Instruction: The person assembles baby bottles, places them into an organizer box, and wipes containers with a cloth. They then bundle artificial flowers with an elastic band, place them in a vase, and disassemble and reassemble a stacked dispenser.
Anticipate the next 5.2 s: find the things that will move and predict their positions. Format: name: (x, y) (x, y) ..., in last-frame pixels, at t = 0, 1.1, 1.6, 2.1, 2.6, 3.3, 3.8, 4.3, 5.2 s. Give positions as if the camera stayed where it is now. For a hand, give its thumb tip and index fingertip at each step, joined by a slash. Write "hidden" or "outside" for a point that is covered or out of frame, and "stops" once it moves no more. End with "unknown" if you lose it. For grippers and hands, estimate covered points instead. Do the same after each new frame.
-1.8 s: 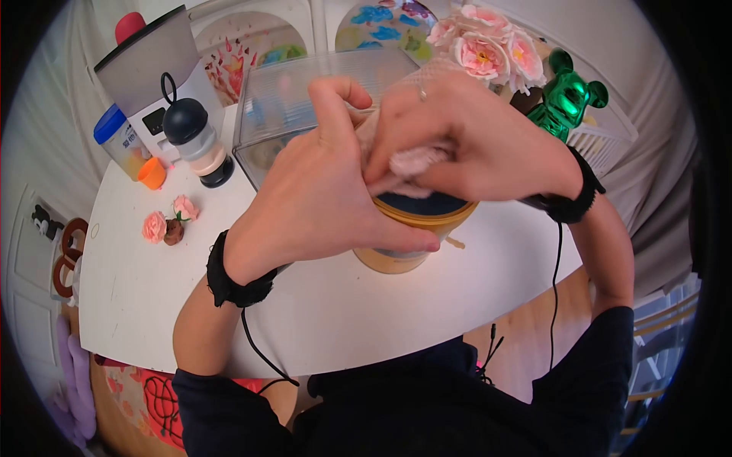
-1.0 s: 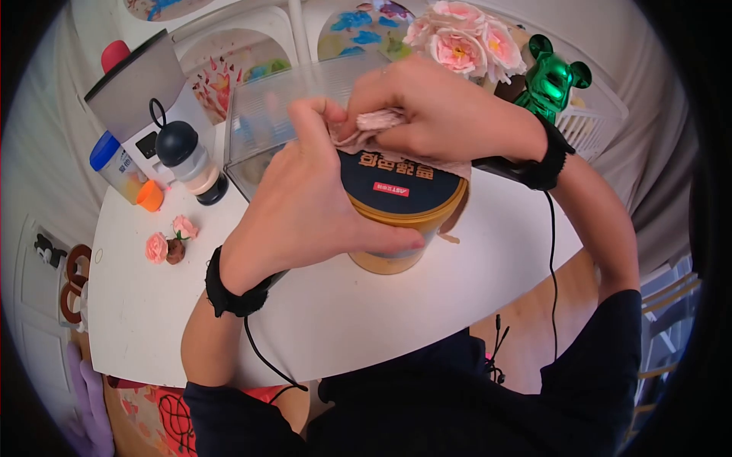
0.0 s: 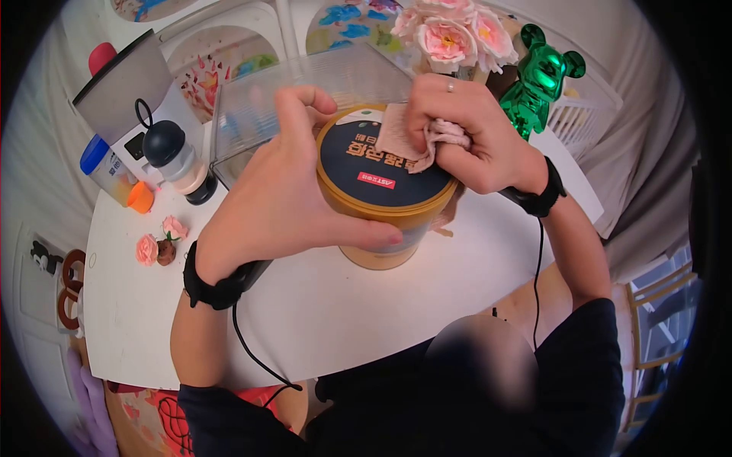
protein powder can with yellow-rimmed dark lid: (385, 185) (351, 183) (343, 189) (358, 181) (351, 187) (343, 191) (340, 194) (340, 195) (347, 194)
pink cleaning cloth: (426, 139) (407, 175) (400, 199) (435, 163) (422, 203) (436, 182) (428, 204) (430, 190) (438, 202)
left hand: (382, 230)/(324, 106) (362, 221)/(357, 92) (354, 224)/(363, 84) (363, 228)/(358, 79) (363, 229)/(356, 79) (333, 240)/(362, 107) (332, 237)/(357, 102) (333, 239)/(352, 94) (346, 234)/(347, 106)
right hand: (439, 149)/(422, 133) (404, 198)/(392, 180) (407, 204)/(389, 184) (434, 169)/(425, 152) (412, 209)/(401, 191) (420, 196)/(404, 175) (418, 200)/(397, 193) (425, 194)/(409, 182) (420, 173)/(417, 159)

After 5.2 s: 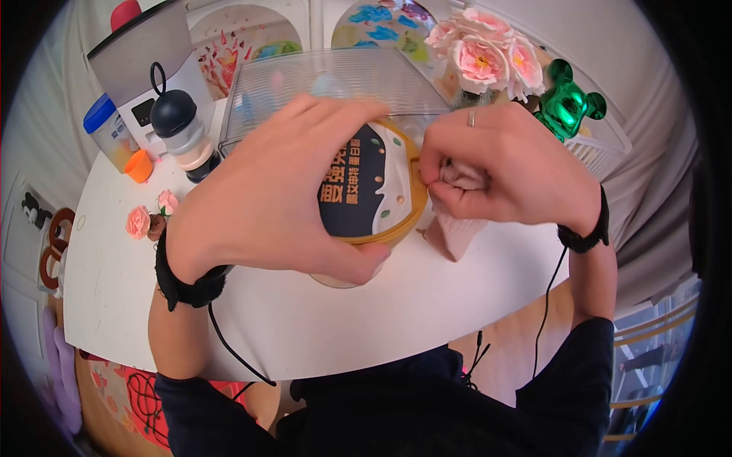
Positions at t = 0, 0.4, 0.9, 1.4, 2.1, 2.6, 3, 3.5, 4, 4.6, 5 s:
pink cleaning cloth: (455, 223) (455, 215) (461, 210) (452, 235) (450, 242) (447, 240) (448, 243) (443, 244) (453, 228) (450, 208) (452, 201)
left hand: (358, 240)/(381, 109) (338, 269)/(401, 139) (377, 256)/(387, 118) (375, 259)/(382, 129) (369, 261)/(389, 130) unknown
right hand: (442, 190)/(442, 176) (445, 177)/(446, 161) (454, 212)/(442, 193) (442, 216)/(431, 209) (437, 217)/(432, 212) (448, 201)/(441, 195) (445, 204)/(436, 201) (443, 201)/(433, 194) (458, 183)/(457, 179) (443, 152)/(438, 146) (433, 148)/(426, 141)

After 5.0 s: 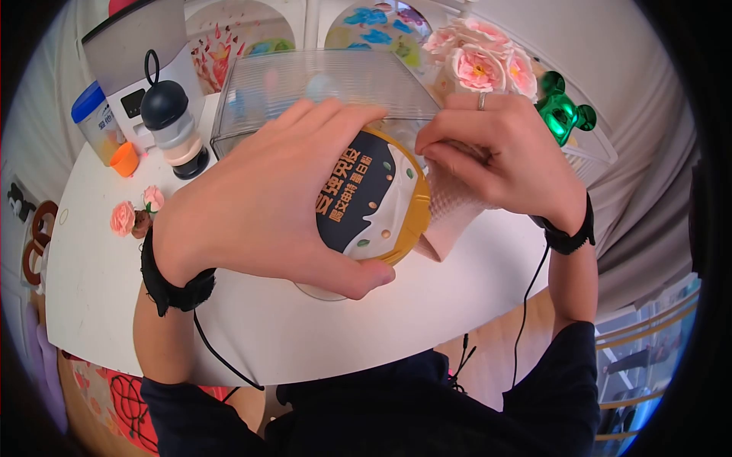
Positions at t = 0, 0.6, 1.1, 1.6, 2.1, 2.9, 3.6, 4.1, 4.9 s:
protein powder can with yellow-rimmed dark lid: (361, 208) (362, 207) (360, 209) (360, 210) (359, 212) (344, 210) (366, 220) stops
pink cleaning cloth: (451, 206) (448, 214) (433, 230) (441, 222) (431, 236) (428, 165) (433, 130) (460, 211) (451, 203)
left hand: (355, 266)/(377, 120) (359, 265)/(386, 121) (354, 263)/(379, 125) (361, 264)/(383, 121) (352, 267)/(366, 156) (323, 291)/(375, 120) (359, 293)/(376, 69) (365, 282)/(365, 81) (360, 281)/(373, 93)
right hand: (434, 153)/(427, 145) (433, 150)/(425, 147) (397, 158)/(390, 152) (419, 160)/(409, 151) (379, 168)/(389, 152) (406, 114)/(422, 106) (379, 125)/(382, 123) (415, 173)/(418, 165) (399, 154)/(402, 153)

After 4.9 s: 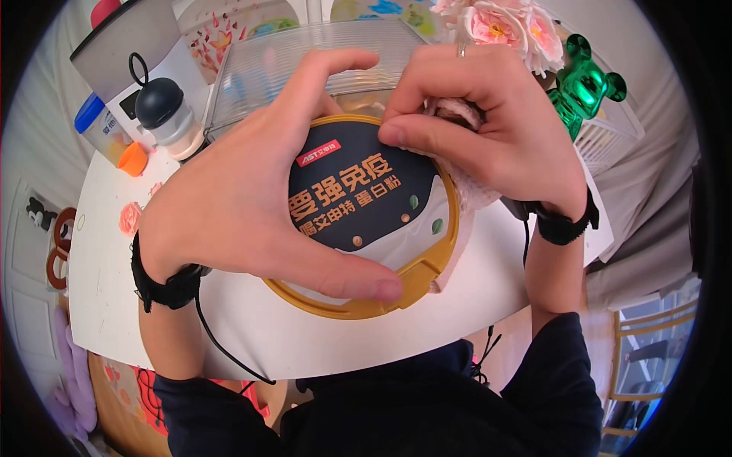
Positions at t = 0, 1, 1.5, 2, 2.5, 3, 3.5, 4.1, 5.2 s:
protein powder can with yellow-rimmed dark lid: (360, 217) (360, 216) (359, 215) (357, 215) (354, 213) (351, 212) (355, 214) (355, 209) (335, 212)
pink cleaning cloth: (469, 189) (469, 190) (470, 191) (421, 109) (412, 118) (369, 130) (350, 111) (355, 107) (451, 119)
left hand: (360, 283)/(365, 60) (364, 294)/(372, 67) (366, 293)/(370, 70) (367, 292)/(375, 73) (364, 280)/(353, 67) (370, 282)/(337, 52) (372, 288)/(333, 61) (368, 273)/(334, 54) (325, 274)/(312, 28)
right hand: (402, 130)/(406, 128) (400, 127)/(406, 126) (400, 132)/(403, 128) (364, 110)/(368, 101) (398, 130)/(389, 120) (388, 141)/(435, 133) (359, 128)/(397, 123) (376, 128)/(419, 124) (437, 67)/(475, 68)

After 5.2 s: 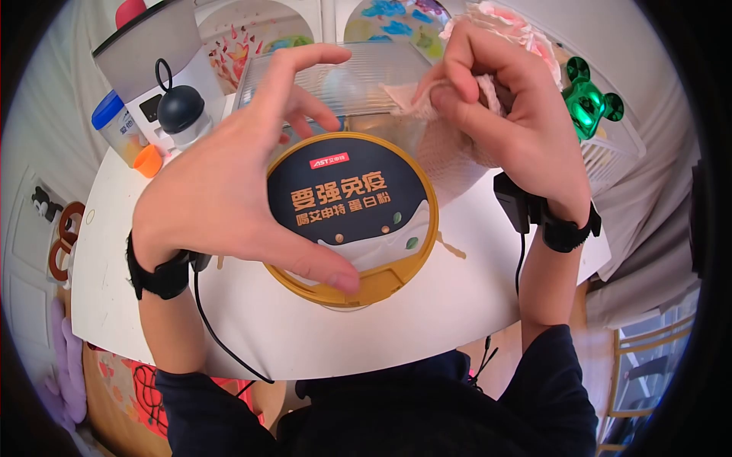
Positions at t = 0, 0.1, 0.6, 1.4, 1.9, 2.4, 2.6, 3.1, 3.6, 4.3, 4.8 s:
protein powder can with yellow-rimmed dark lid: (350, 219) (349, 219) (357, 217) (358, 223) (359, 221) (352, 222) (348, 222) (326, 219) (329, 223) (329, 218) (328, 212)
pink cleaning cloth: (452, 143) (441, 133) (422, 160) (438, 190) (411, 162) (401, 152) (431, 188) (397, 225) (420, 230) (442, 209) (411, 176)
left hand: (338, 274)/(335, 57) (327, 262)/(332, 61) (357, 288)/(345, 107) (368, 290)/(341, 136) (365, 288)/(343, 144) (354, 288)/(357, 142) (335, 289)/(362, 141) (290, 280)/(361, 112) (289, 270)/(341, 143) (291, 272)/(326, 150) (319, 274)/(323, 119)
right hand: (441, 96)/(474, 98) (438, 97)/(452, 91) (456, 147)/(485, 147) (481, 194)/(484, 179) (441, 169)/(439, 161) (429, 165)/(434, 154) (449, 198)/(461, 183) (425, 256)/(429, 247) (411, 245)/(414, 230) (422, 220)/(422, 213) (400, 189)/(395, 180)

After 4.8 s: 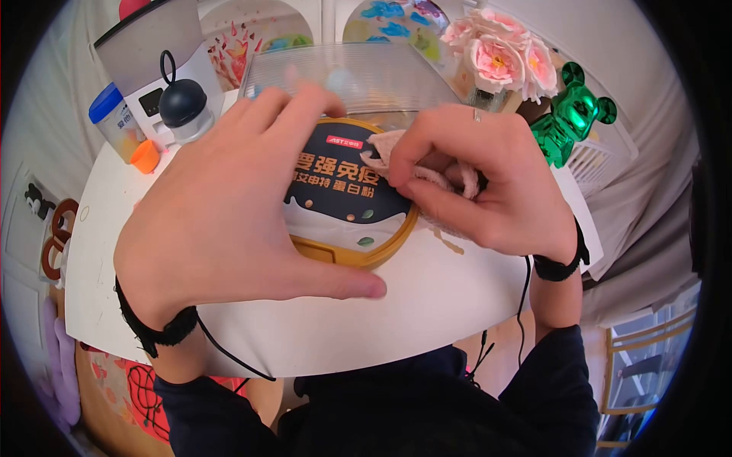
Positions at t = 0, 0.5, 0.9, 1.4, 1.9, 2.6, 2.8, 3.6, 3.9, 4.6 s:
pink cleaning cloth: (423, 169) (438, 195) (445, 192) (431, 204) (429, 192) (437, 161) (438, 158) (431, 169) (435, 175) (430, 166)
left hand: (330, 265)/(338, 113) (309, 253)/(355, 110) (326, 248)/(366, 111) (318, 245)/(365, 124) (341, 242)/(356, 104) (323, 260)/(356, 97) (314, 265)/(348, 91) (329, 279)/(343, 88) (305, 276)/(313, 62) (309, 268)/(321, 69)
right hand: (412, 181)/(408, 172) (430, 180)/(421, 162) (422, 184)/(422, 169) (412, 199)/(412, 178) (412, 191)/(412, 184) (408, 120)/(407, 112) (419, 112)/(418, 101) (390, 129)/(386, 116) (398, 121)/(394, 110) (369, 100)/(368, 88)

